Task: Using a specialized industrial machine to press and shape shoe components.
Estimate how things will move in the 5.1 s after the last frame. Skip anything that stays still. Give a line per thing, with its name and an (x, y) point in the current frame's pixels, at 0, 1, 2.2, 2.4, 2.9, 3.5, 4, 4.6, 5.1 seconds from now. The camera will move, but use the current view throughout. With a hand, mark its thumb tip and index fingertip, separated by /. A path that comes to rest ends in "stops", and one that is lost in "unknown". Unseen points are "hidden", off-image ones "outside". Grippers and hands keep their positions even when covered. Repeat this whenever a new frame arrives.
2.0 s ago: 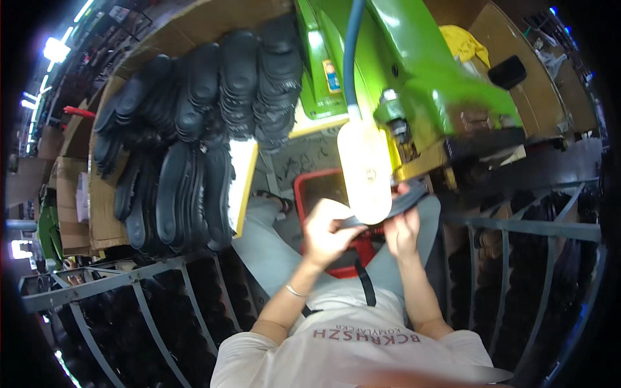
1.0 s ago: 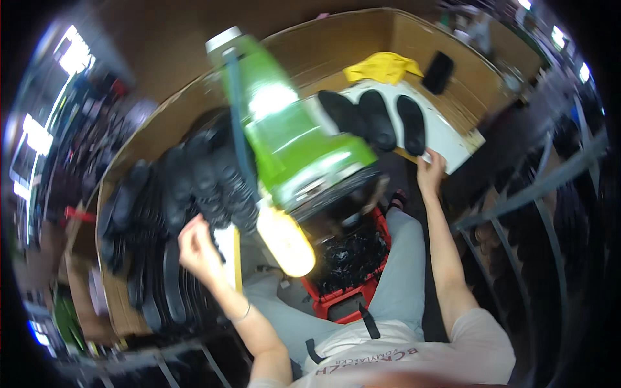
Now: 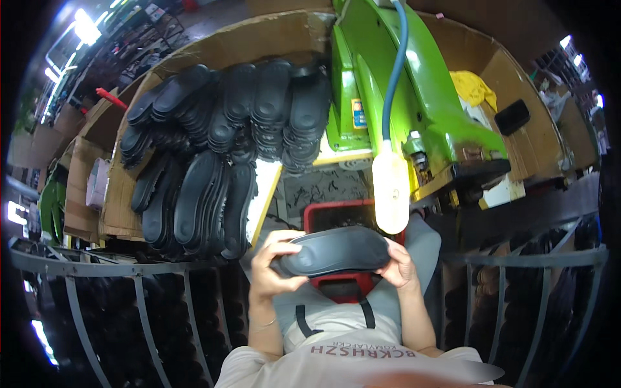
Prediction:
black rubber shoe sole: (335, 251) (422, 235) (399, 255) (406, 254) (415, 252) (372, 228) (391, 251) (408, 241) (407, 247)
left hand: (307, 274)/(297, 244) (387, 231)/(380, 221) (388, 241)/(384, 228) (388, 233)/(387, 223) (383, 245)/(380, 235) (327, 231)/(324, 217) (370, 287)/(359, 283) (379, 247)/(376, 233) (405, 251)/(405, 234)
right hand: (389, 248)/(373, 238) (455, 244)/(462, 226) (396, 295)/(399, 283) (404, 295)/(408, 280) (440, 287)/(443, 272) (432, 218)/(432, 202) (385, 227)/(402, 201) (432, 259)/(436, 247) (379, 289)/(373, 282)

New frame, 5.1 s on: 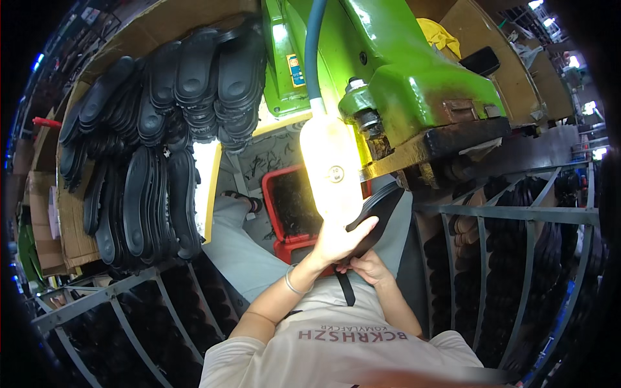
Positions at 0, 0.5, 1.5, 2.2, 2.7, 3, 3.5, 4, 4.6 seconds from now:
black rubber shoe sole: (374, 219) (359, 237) (330, 231) (449, 86) (428, 63) stops
black rubber shoe sole: (239, 68) (239, 68) (239, 68) (211, 77) (288, 224) (346, 236) (372, 225) (365, 205) (338, 235)
left hand: (372, 219)/(370, 199) (335, 212)/(334, 206) (296, 257)/(292, 247) (212, 47)/(210, 28) (237, 253)/(238, 243) (332, 229)/(318, 196) (351, 193)/(345, 194) (318, 205)/(313, 191) (327, 222)/(326, 208)
right hand: (352, 258)/(344, 251) (372, 273)/(363, 266) (353, 196)/(364, 191) (432, 113)/(445, 108) (360, 197)/(355, 178) (365, 256)/(367, 226) (373, 273)/(373, 242) (422, 190)/(426, 172) (350, 193)/(363, 164)

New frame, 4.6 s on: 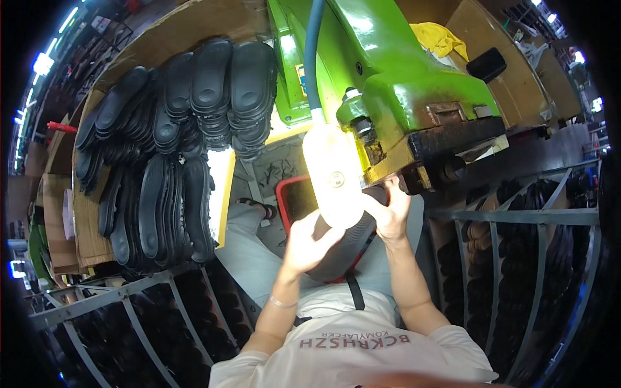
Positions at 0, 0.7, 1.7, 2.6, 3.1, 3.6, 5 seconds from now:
black rubber shoe sole: (347, 241) (400, 212) (362, 237) (470, 121) hidden hidden hidden
black rubber shoe sole: (251, 78) (251, 78) (251, 78) (215, 151) (354, 241) (376, 234) (362, 210)
left hand: (337, 228)/(336, 214) (354, 206)/(353, 196) (349, 264)/(345, 255) (193, 192)/(151, 169) (342, 229)/(339, 212) (359, 213)/(357, 212) (324, 223)/(318, 206)
right hand: (358, 199)/(371, 170) (451, 200)/(454, 184) (357, 199)/(366, 173) (457, 142)/(474, 144) (356, 266)/(354, 249) (385, 269)/(385, 249) (399, 183)/(407, 162)

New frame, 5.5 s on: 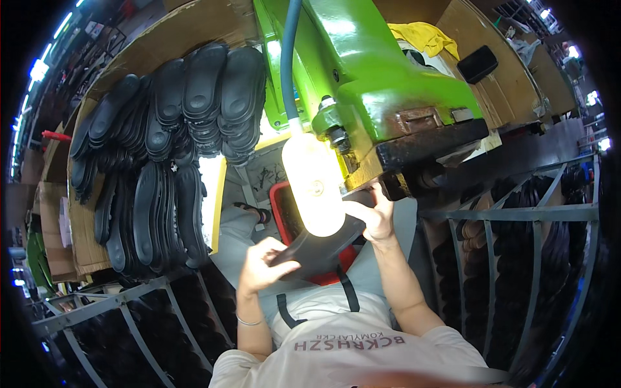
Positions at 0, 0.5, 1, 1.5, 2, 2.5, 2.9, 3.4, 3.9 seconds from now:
black rubber shoe sole: (323, 241) (368, 238) (378, 220) (338, 218) (393, 226) (381, 213) (383, 215) (314, 233) (356, 238)
left hand: (300, 262)/(293, 249) (352, 206)/(349, 203) (332, 219)/(324, 207) (317, 225)/(311, 212) (364, 204)/(359, 197) (337, 218)/(330, 207) (350, 219)/(339, 203) (280, 229)/(273, 216) (327, 252)/(321, 244)
right hand: (346, 206)/(351, 182) (352, 284)/(352, 263) (429, 219)/(428, 206) (393, 221)/(396, 201) (417, 250)/(415, 236) (438, 185)/(437, 173) (442, 186)/(441, 180) (373, 199)/(376, 178) (374, 199)/(381, 180)

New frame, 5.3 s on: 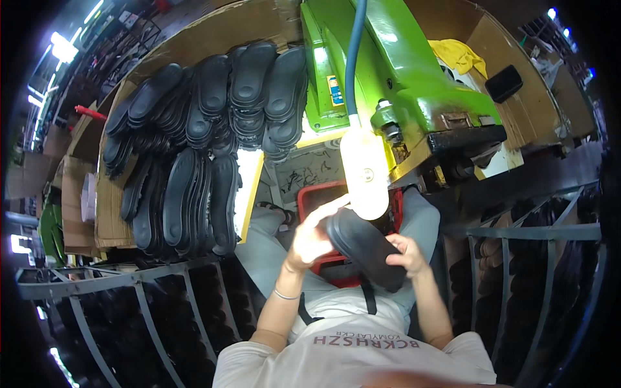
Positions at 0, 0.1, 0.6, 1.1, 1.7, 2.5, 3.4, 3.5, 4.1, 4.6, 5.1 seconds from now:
black rubber shoe sole: (365, 248) (378, 253) (397, 238) (403, 208) (373, 219) (351, 247) (354, 229) (345, 233) (394, 242) (413, 218) (337, 235)
left hand: (335, 244)/(340, 207) (365, 243)/(365, 205) (381, 218)/(377, 207) (366, 214)/(360, 199) (338, 236)/(332, 222) (328, 268)/(327, 257) (329, 227)/(312, 216) (318, 237)/(301, 229) (390, 210)/(384, 208) (368, 223)/(361, 202) (312, 244)/(300, 241)
right hand: (388, 260)/(383, 240) (384, 265)/(387, 249) (402, 280)/(401, 254) (457, 189)/(459, 175) (431, 193)/(440, 169) (380, 208)/(386, 184) (406, 202)/(414, 180) (392, 203)/(399, 181) (388, 277)/(389, 261) (451, 211)/(455, 197) (373, 212)/(388, 178)

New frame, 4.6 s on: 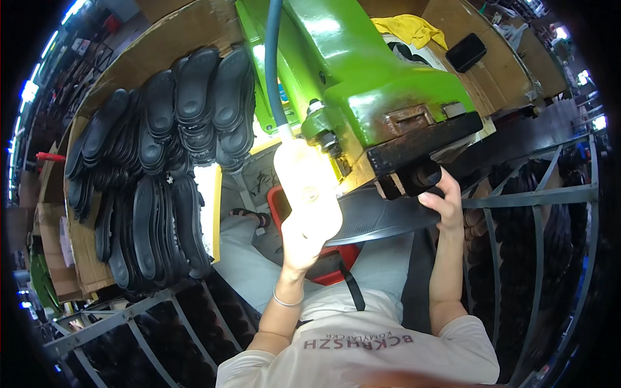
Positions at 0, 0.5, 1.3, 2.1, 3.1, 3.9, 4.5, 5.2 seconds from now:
black rubber shoe sole: (378, 215) (305, 242) (448, 77) hidden hidden hidden hidden hidden
black rubber shoe sole: (231, 89) (231, 89) (237, 100) (229, 176) (362, 239) (371, 216) (330, 253) (359, 233)
left hand: (334, 223)/(323, 202) (283, 252)/(269, 251) (236, 123)/(217, 116) (239, 224)/(223, 241) (356, 211)/(352, 209) (328, 221)/(325, 207) (324, 262)/(323, 243) (358, 227)/(351, 214)
right hand: (423, 196)/(425, 180) (338, 211)/(349, 171) (457, 115)/(464, 111) (331, 195)/(317, 191) (352, 277)/(353, 255) (434, 189)/(429, 165) (353, 199)/(355, 180) (381, 203)/(385, 192)

